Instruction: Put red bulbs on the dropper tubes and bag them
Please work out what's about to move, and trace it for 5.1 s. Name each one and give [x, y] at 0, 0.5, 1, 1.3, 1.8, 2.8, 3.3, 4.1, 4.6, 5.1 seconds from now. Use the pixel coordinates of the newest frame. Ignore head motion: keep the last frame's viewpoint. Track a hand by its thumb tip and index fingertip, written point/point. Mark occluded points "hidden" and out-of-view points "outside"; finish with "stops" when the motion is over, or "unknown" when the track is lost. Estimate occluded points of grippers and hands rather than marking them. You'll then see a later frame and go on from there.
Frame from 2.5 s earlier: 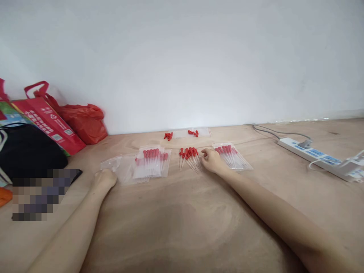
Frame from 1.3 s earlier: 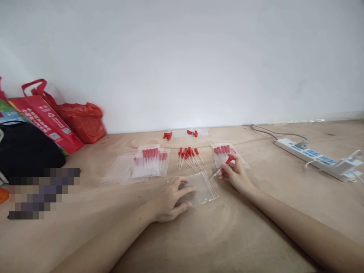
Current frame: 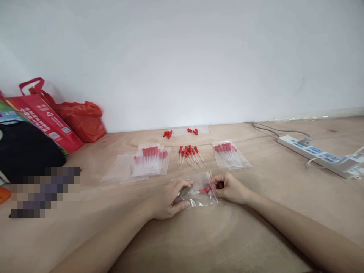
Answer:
dropper with red bulb: [199, 155] [199, 155] [214, 159] [224, 163] [221, 169] [200, 191] stops
dropper with red bulb: hidden hidden hidden [195, 155] [195, 155] [195, 155] [195, 155] [223, 157] [222, 169] [202, 185]
left hand: [187, 204]/[194, 188] [184, 204]/[192, 196] [184, 212]/[192, 197] [184, 210]/[192, 195] [185, 209]/[192, 188] [185, 208]/[192, 187] [185, 210]/[193, 192] [186, 210]/[194, 194] [186, 209]/[192, 185] [186, 208]/[191, 184]
right hand: [207, 195]/[206, 191] [208, 158]/[206, 156] unknown

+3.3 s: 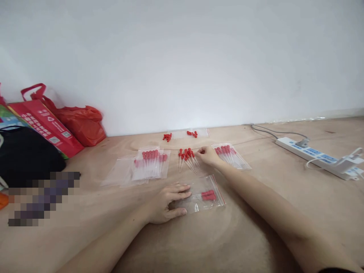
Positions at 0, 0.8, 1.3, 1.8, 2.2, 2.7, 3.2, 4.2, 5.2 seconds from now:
dropper with red bulb: [195, 158] [223, 160] [222, 172] [203, 188] [201, 194] stops
dropper with red bulb: hidden [195, 159] [195, 159] [195, 159] [195, 159] [195, 159] [199, 153] [208, 183] [198, 189]
dropper with red bulb: hidden hidden hidden hidden hidden hidden [194, 160] [194, 160] [214, 164]
left hand: [186, 214]/[194, 196] [186, 214]/[195, 197] [187, 213]/[193, 188] [186, 212]/[192, 188] [186, 212]/[192, 188] [186, 211]/[196, 198] [185, 212]/[196, 195] [186, 210]/[193, 187] unknown
right hand: [196, 154]/[198, 156] [223, 153]/[223, 146] [223, 167]/[228, 164] [213, 185]/[216, 185] [211, 186]/[213, 192] [200, 159]/[201, 156] [200, 150]/[201, 143] [214, 183]/[215, 181] unknown

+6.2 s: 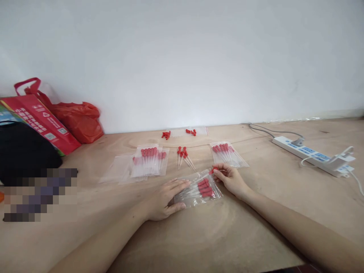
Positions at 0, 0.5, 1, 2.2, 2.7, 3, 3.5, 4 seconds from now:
clear zip bag: [197, 189] [198, 188] [198, 187] [213, 168] [213, 161] [213, 157] stops
clear zip bag: [117, 168] [117, 168] [117, 168] [117, 168] [144, 177] [161, 183] [191, 193] [195, 191]
dropper with red bulb: [205, 176] [200, 180] [196, 180] hidden hidden hidden hidden hidden
dropper with red bulb: hidden hidden [186, 155] [186, 155] [186, 155] [188, 158] [202, 158] [221, 174]
left hand: [184, 206]/[192, 184] [185, 206]/[192, 184] [184, 206]/[192, 184] [139, 162]/[137, 154] unknown
right hand: [213, 170]/[214, 168] [207, 177]/[208, 177] [204, 173]/[204, 176] [222, 151]/[219, 153] [199, 152]/[197, 151] [185, 161]/[187, 162] [201, 162]/[200, 155] [219, 169]/[223, 160]

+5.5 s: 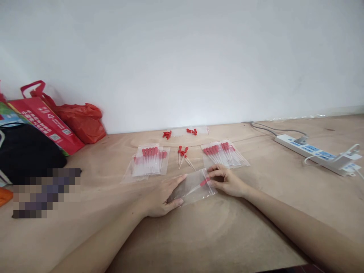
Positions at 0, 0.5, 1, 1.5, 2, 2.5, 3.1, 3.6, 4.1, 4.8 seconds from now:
dropper with red bulb: [185, 155] [185, 155] [198, 154] [212, 153] [220, 165] [200, 179] [195, 182] [195, 188] stops
dropper with red bulb: hidden hidden hidden [179, 156] [179, 156] [179, 156] [179, 156] [179, 156] [179, 156] [223, 164]
left hand: [181, 201]/[187, 177] [182, 200]/[188, 181] [181, 204]/[188, 189] [182, 203]/[189, 188] [183, 202]/[189, 184] [183, 201]/[187, 182] [183, 201]/[188, 182] [183, 202]/[189, 186] stops
right hand: [208, 184]/[205, 181] [209, 173]/[207, 175] unknown

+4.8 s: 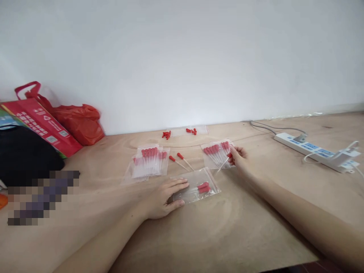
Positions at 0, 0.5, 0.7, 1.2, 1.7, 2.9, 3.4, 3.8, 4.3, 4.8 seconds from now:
dropper with red bulb: [224, 163] [203, 176] [198, 182] [195, 185] stops
dropper with red bulb: [184, 160] [184, 160] [184, 160] [184, 160] [189, 154] [195, 181] stops
dropper with red bulb: [177, 162] [177, 162] [177, 162] [177, 162] [177, 162] [177, 162] [177, 162] [200, 161] [229, 160] [215, 165]
right hand: [230, 146]/[231, 150] [212, 167]/[215, 166] [207, 180]/[208, 177] [205, 163]/[206, 164] [189, 151]/[188, 147] [203, 176]/[203, 176] [195, 160]/[197, 159] unknown

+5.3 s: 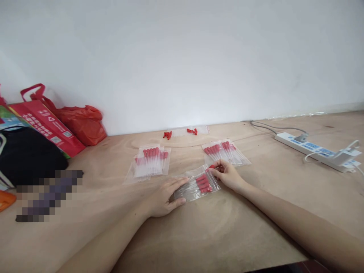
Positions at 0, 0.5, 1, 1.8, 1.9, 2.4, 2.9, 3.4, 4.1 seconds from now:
clear zip bag: [197, 184] [195, 183] [196, 182] [194, 168] [194, 168] [192, 162] [192, 159] stops
dropper with red bulb: [205, 170] [196, 175] [192, 177] hidden hidden hidden hidden hidden hidden
left hand: [185, 200]/[190, 180] [185, 200]/[190, 180] [184, 199]/[190, 182] [184, 186]/[188, 176] [187, 188]/[191, 177] [185, 179]/[187, 169] [183, 171]/[186, 170] stops
right hand: [208, 169]/[213, 168] [202, 172]/[205, 170] [205, 172]/[202, 172] [208, 176]/[211, 168] [208, 178]/[209, 168] [205, 168]/[203, 170] [206, 166]/[203, 168] [206, 168]/[204, 169] [187, 169]/[187, 170]

